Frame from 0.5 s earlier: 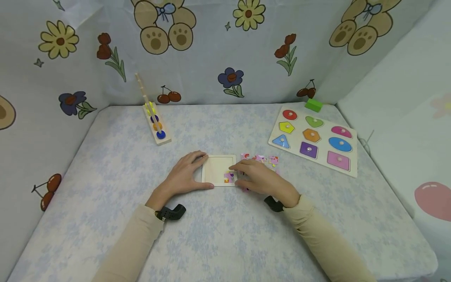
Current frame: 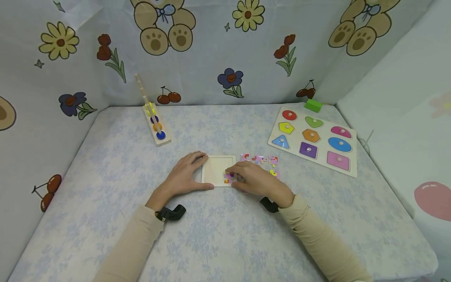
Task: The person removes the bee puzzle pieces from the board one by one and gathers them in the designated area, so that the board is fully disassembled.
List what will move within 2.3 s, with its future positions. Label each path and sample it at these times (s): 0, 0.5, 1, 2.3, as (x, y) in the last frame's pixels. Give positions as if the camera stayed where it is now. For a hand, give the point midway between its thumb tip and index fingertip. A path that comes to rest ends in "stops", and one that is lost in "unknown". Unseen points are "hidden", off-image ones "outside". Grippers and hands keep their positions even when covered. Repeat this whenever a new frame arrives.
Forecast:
pink bee puzzle piece: (229, 179) (228, 178) (229, 179) (245, 172)
right hand: (231, 180) (231, 180) (231, 181) (252, 181)

